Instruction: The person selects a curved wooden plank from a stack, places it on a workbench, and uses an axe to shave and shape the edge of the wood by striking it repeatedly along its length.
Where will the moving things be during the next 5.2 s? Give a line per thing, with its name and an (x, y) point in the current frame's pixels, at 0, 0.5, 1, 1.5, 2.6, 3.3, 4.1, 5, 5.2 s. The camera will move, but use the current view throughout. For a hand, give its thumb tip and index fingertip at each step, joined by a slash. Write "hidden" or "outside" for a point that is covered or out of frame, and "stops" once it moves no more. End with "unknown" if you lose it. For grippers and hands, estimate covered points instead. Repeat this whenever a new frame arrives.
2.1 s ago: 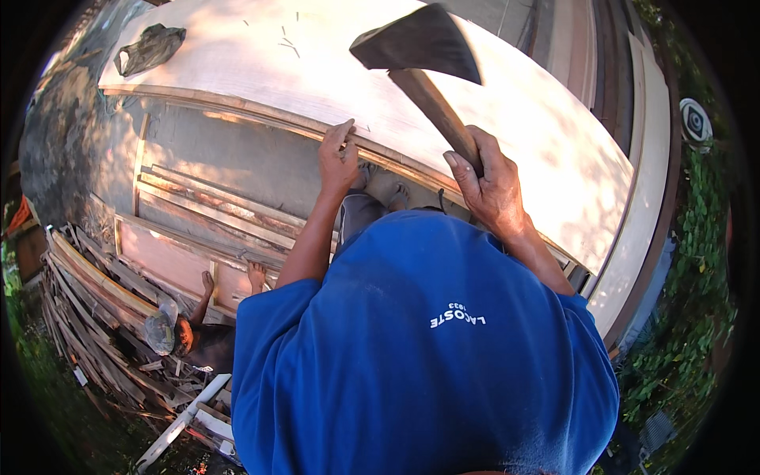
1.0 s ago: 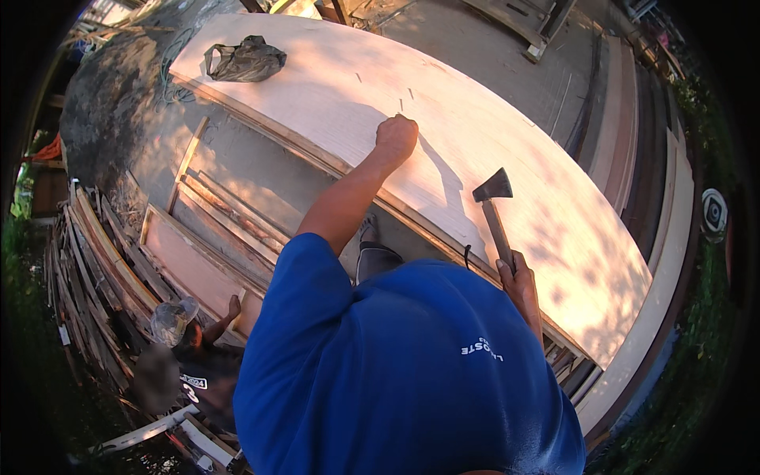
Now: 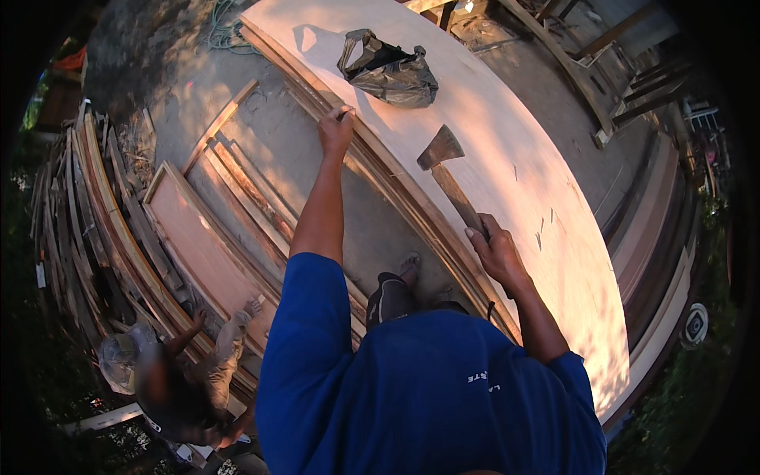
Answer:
axe with wooden handle: (452, 190) (398, 102) (409, 103) (383, 120) (526, 265) (499, 184) (509, 37) (550, 261) (544, 310)
small metal nail: (344, 113) (360, 115) hidden hidden hidden hidden hidden hidden hidden
small metal nail: (515, 172) (515, 172) (515, 172) (515, 172) (512, 149) (462, 50) hidden hidden hidden
left hand: (352, 110)/(349, 108) (368, 114)/(367, 109) (339, 124)/(331, 111) (363, 197)/(359, 196) (501, 160)/(502, 156) (465, 54)/(463, 52) (446, 39)/(448, 31) (529, 212)/(543, 213) (529, 233)/(542, 235)
right hand: (470, 231)/(475, 221) (422, 153)/(431, 140) (413, 148)/(425, 137) (405, 152)/(416, 144) (520, 309)/(532, 290) (486, 218)/(493, 217) (491, 61)/(509, 62) (520, 276)/(520, 283) (518, 312)/(513, 316)

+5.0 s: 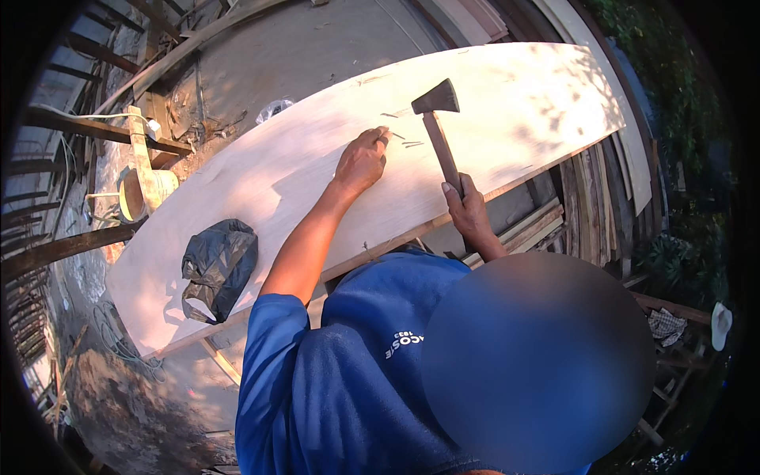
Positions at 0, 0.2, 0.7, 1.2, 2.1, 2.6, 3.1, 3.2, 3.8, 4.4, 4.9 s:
axe with wooden handle: (439, 142) (488, 157) (461, 152) (424, 147) (188, 308) (200, 284) (210, 273) (210, 274) (194, 283) (107, 284) (91, 279)
bunch of small metal nails: (406, 140) (413, 145) (389, 170) (361, 200) (252, 374) (216, 390) (148, 339) (141, 330) (111, 279) (114, 275) (109, 287)
left hand: (383, 150)/(387, 133) (404, 150)/(410, 134) (405, 147)/(405, 144) (364, 195)/(366, 196) (254, 371)/(256, 363) (217, 389)/(218, 383) (149, 337)/(151, 334) (142, 328)/(145, 327) (113, 274)/(115, 272) (116, 270)/(116, 266) (114, 284)/(112, 279)
right hand: (446, 185)/(452, 181) (481, 191)/(482, 192) (467, 187)/(469, 183) (438, 178)/(442, 178) (208, 318)/(213, 312) (215, 293)/(221, 284) (221, 294)/(230, 284) (222, 295)/(230, 284) (205, 309)/(211, 305) (119, 304)/(118, 294) (105, 300)/(102, 291)

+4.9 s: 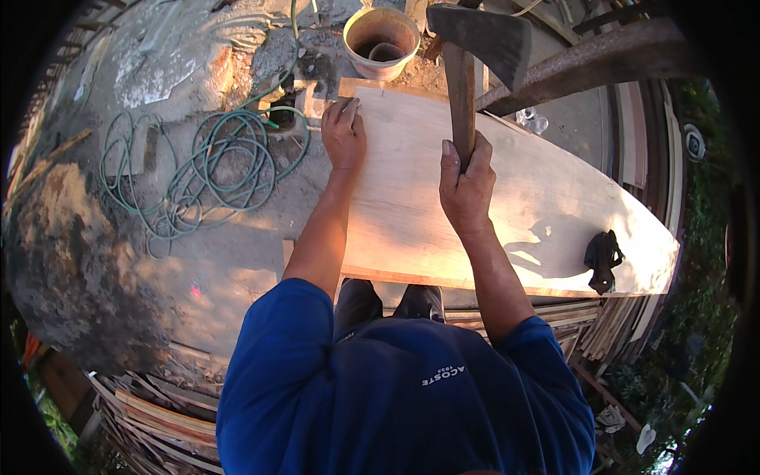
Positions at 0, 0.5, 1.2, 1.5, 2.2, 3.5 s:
axe with wooden handle: (462, 90) (454, 124) (416, 264) (416, 268) (384, 283) (405, 267)
bunch of small metal nails: (353, 107) (354, 125) (353, 268) (340, 249) (349, 245) hidden
left hand: (355, 111)/(356, 101) (356, 132)/(356, 121) (357, 268)/(355, 265) (346, 250)/(348, 241) (350, 248)/(350, 238) (316, 226)/(322, 221)
right hand: (443, 147)/(465, 132) (437, 175)/(455, 164) (432, 301)/(440, 295) (433, 303)/(441, 293) (417, 320)/(424, 297) (434, 303)/(440, 288)

